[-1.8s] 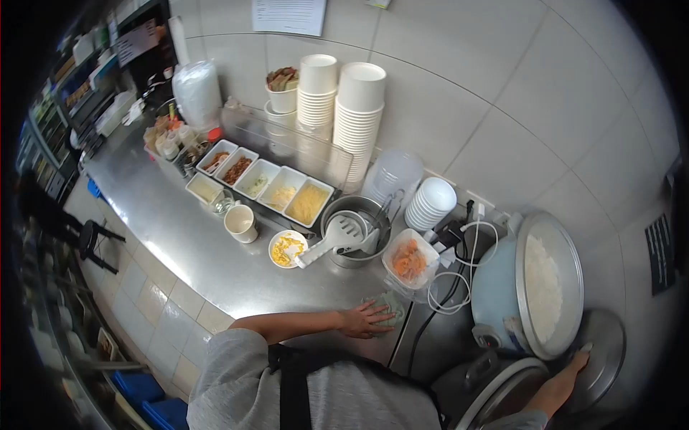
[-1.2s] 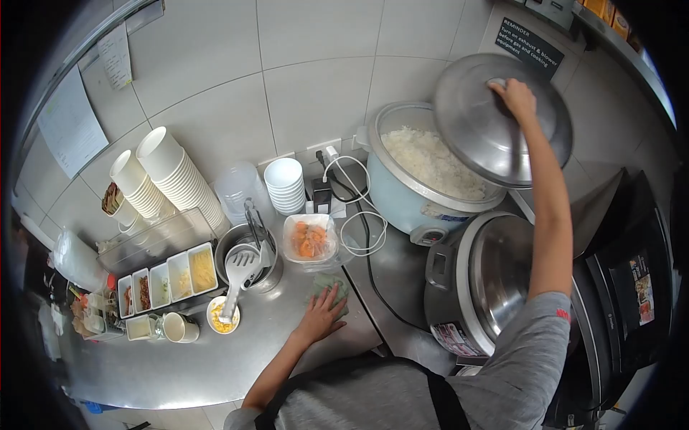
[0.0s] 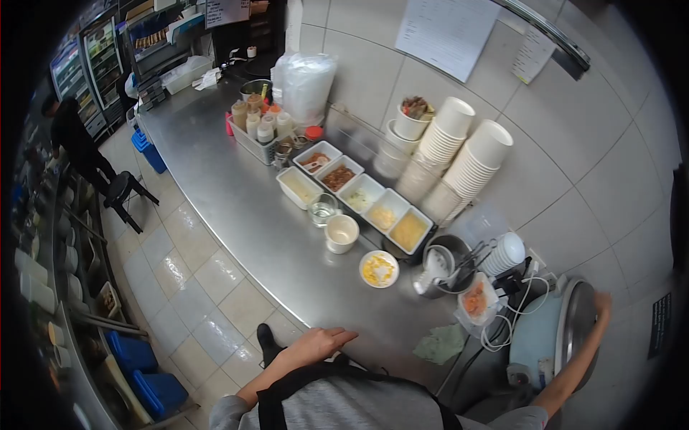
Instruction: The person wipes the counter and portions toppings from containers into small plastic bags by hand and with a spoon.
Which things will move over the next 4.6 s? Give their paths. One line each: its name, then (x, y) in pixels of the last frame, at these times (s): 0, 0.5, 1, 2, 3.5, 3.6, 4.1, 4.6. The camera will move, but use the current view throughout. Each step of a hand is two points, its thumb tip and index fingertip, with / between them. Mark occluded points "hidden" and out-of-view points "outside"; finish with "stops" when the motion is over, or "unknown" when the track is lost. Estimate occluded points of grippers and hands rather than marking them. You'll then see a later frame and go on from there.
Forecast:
white rectangular tub for brown topping: (317, 159) (317, 159) (319, 159) (211, 156) (219, 156) stops
small white measuring spoon: (315, 162) (315, 162) (317, 161) (214, 158) (223, 158) stops
small clear plastic bag: hidden hidden hidden hidden hidden hidden (306, 57) (291, 48)
left hand: (347, 347)/(354, 335) (165, 273)/(158, 272) (154, 219)/(152, 218) (197, 134)/(213, 135) (160, 125)/(165, 125) (161, 125)/(165, 126) (170, 121)/(174, 121) (170, 129)/(175, 130)
right hand: (595, 292)/(600, 296) (323, 154)/(328, 158) (327, 158)/(333, 159) (218, 163)/(229, 157) (287, 55)/(286, 55) (289, 49)/(287, 49) (306, 41)/(312, 42) (294, 33)/(299, 34)

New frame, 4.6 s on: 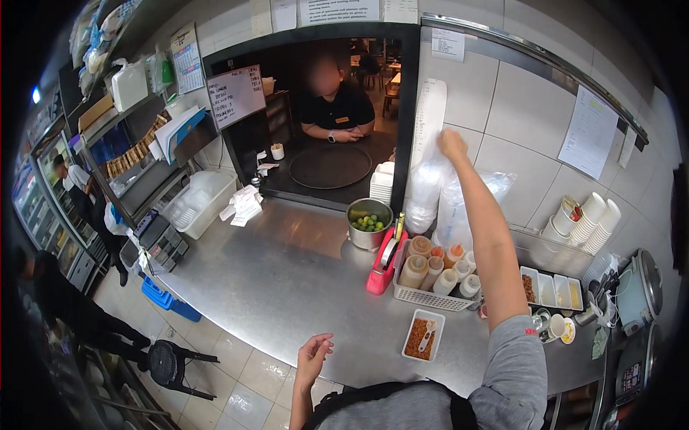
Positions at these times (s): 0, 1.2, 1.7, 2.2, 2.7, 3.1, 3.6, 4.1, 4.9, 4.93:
small white measuring spoon: (426, 334) (426, 334) (426, 334) (426, 334) (426, 340) (429, 333) (432, 323) (436, 313) stops
small clear plastic bag: (441, 161) (376, 366) (374, 362) (368, 365) (353, 342) (384, 351) (405, 331) (400, 328) stops
left hand: (328, 342)/(331, 336) (381, 363)/(378, 358) (355, 349)/(360, 357) (324, 353)/(360, 357) (372, 355)/(360, 344) (409, 338)/(404, 332) (418, 340)/(413, 345) stops
right hand: (440, 140)/(443, 138) (389, 375)/(386, 370) (387, 356)/(388, 369) (380, 342)/(372, 351) (432, 337)/(428, 335) (424, 335)/(426, 334) (428, 335)/(428, 331) (436, 330)/(437, 326) (429, 324)/(430, 324) (427, 327)/(427, 327)

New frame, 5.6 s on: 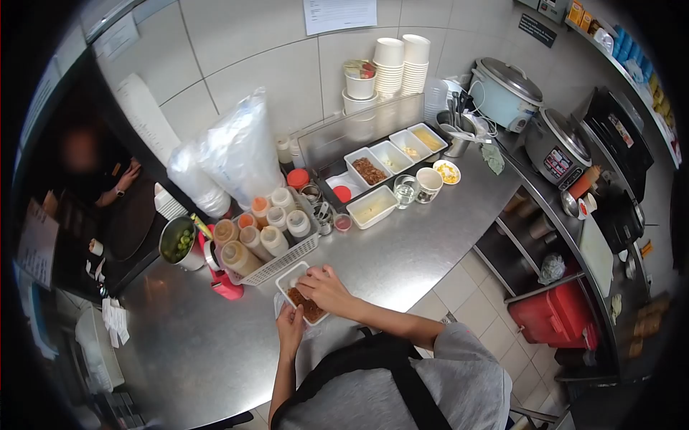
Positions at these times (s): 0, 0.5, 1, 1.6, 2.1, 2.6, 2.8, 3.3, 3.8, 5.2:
white rectangular tub for brown topping: (304, 293) (301, 285) (301, 285) (301, 285) (301, 285) (301, 285) (301, 285) (301, 285) (301, 285) (316, 301)
small white measuring spoon: (295, 283) (380, 200) hidden hidden hidden hidden hidden hidden hidden hidden
small clear plastic bag: (282, 307) (276, 325) (263, 353) (264, 399) (277, 384) (293, 347) (293, 340) (275, 380) (281, 340) (300, 306)
left hand: (300, 306)/(304, 307) (284, 326)/(267, 309) (247, 347)/(227, 324) (234, 397)/(240, 383) (248, 373)/(262, 365) (268, 351)/(285, 336) (274, 345)/(291, 332) (254, 369)/(266, 379) (303, 364)/(291, 352) (302, 319)/(301, 308)
right hand: (307, 293)/(302, 287) (380, 208)/(378, 192) (275, 329)/(262, 329) (289, 345)/(281, 375) (293, 311)/(250, 356) (276, 322)/(260, 353) (275, 324)/(263, 351) (292, 357)/(295, 356) (315, 350)/(304, 338) (330, 315)/(322, 291)

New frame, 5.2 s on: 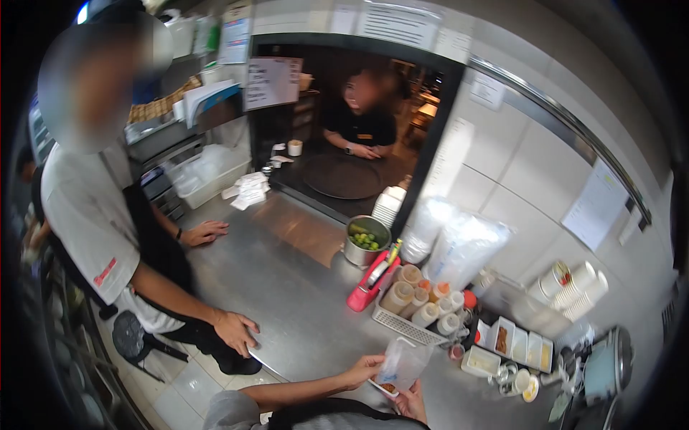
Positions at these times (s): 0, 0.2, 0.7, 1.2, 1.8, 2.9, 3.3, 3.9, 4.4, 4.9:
white rectangular tub for brown topping: (398, 371) (414, 370) (428, 388) (440, 376) (436, 366) (460, 367) (428, 354) (393, 332) (396, 326) (393, 332)
small clear plastic bag: (401, 363) (396, 376) (376, 352) (397, 364) (394, 361) (398, 368) (396, 370) stops
left hand: (385, 370)/(393, 364) (390, 376)/(398, 370) (369, 346)/(376, 338) (386, 377)/(402, 359) (392, 375)/(407, 356) (391, 370)/(406, 354) (391, 341)/(409, 352) (354, 322)/(373, 322) (354, 319)/(377, 322) (362, 337)/(376, 322)
right hand: (399, 387)/(410, 370) (421, 379)/(406, 373) (422, 406)/(422, 384) (410, 392)/(443, 369) (411, 381)/(442, 353) (444, 387)/(467, 363) (418, 365)/(420, 342) (480, 362)/(479, 360) (496, 346)/(497, 343) (401, 331)/(402, 321)

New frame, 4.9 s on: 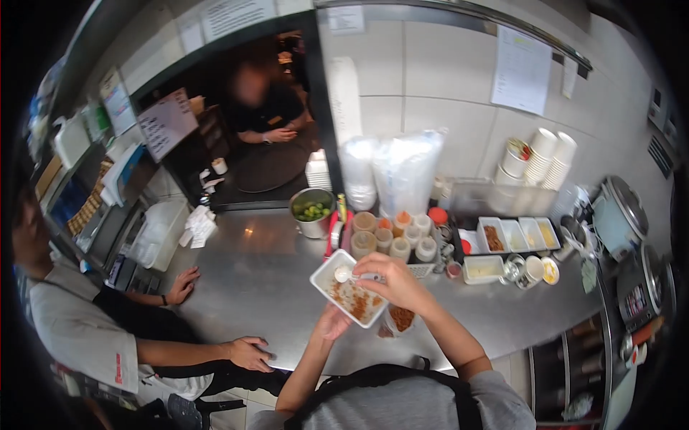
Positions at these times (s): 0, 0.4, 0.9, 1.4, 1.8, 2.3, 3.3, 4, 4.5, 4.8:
white rectangular tub for brown topping: (349, 288) (342, 288) (351, 288) (362, 292) (374, 294) (380, 298) (380, 305) stops
small white measuring spoon: (351, 275) (339, 286) (340, 282) (360, 284) (372, 282) (395, 285) (389, 304) (402, 303) stops
left hand: (338, 304)/(349, 282) (337, 308)/(338, 280) (349, 317)/(346, 280) (360, 311)/(344, 270) (371, 308)/(352, 271) (378, 314)/(357, 279) (377, 319)/(369, 281) (379, 316)/(384, 280) stops
right hand: (360, 282)/(356, 273) (352, 300)/(340, 294) (361, 295)/(347, 287) (385, 293)/(369, 287) (393, 299)/(380, 290) (413, 301)/(405, 290) (406, 312)/(396, 307) (411, 309)/(402, 304) (411, 313)/(405, 312) (413, 315)/(408, 314)

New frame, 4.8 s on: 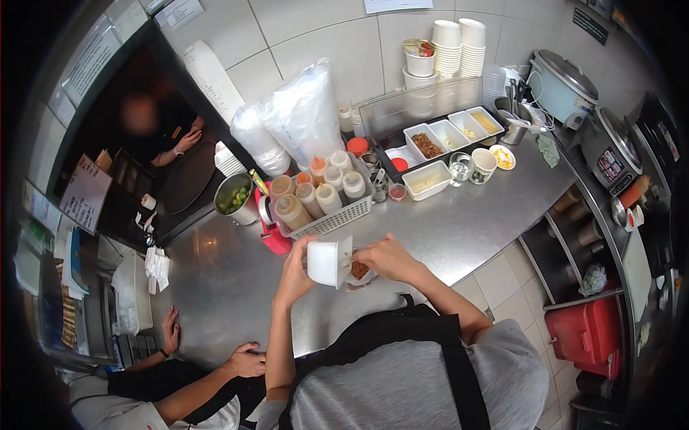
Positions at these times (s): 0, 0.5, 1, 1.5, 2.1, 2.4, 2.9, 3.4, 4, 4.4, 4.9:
white rectangular tub for brown topping: (329, 262) (327, 260) (324, 259) (320, 250) (310, 275) (297, 279) (344, 273) (346, 285) (440, 229) (437, 205) (435, 210)
small white measuring spoon: (345, 255) (344, 257) (340, 260) (358, 253) (351, 255) (347, 256) (337, 259) (371, 280) hidden hidden hidden
white rectangular tub with pale yellow residue: (427, 181) (427, 181) (427, 181) (427, 181) (427, 181) (427, 186) (341, 247) (356, 274) (442, 221) (437, 199) (439, 204)
left hand: (330, 272)/(314, 236) (328, 272)/(310, 238) (323, 268)/(309, 235) (322, 264)/(297, 233) (323, 304)/(296, 278) (321, 307)/(302, 281) (368, 285)/(337, 263) (373, 295)/(345, 261) (351, 288)/(344, 264) (361, 276)/(355, 264) (344, 275)/(345, 254)
right hand: (363, 260)/(359, 260) (368, 260)/(361, 258) (364, 259)/(353, 256) (378, 250)/(370, 249) (436, 179)/(432, 178) (435, 193)/(431, 188) (361, 265)/(354, 255) (372, 313)/(331, 249) (442, 244)/(455, 197) (417, 212)/(434, 182) (367, 254)/(362, 234)

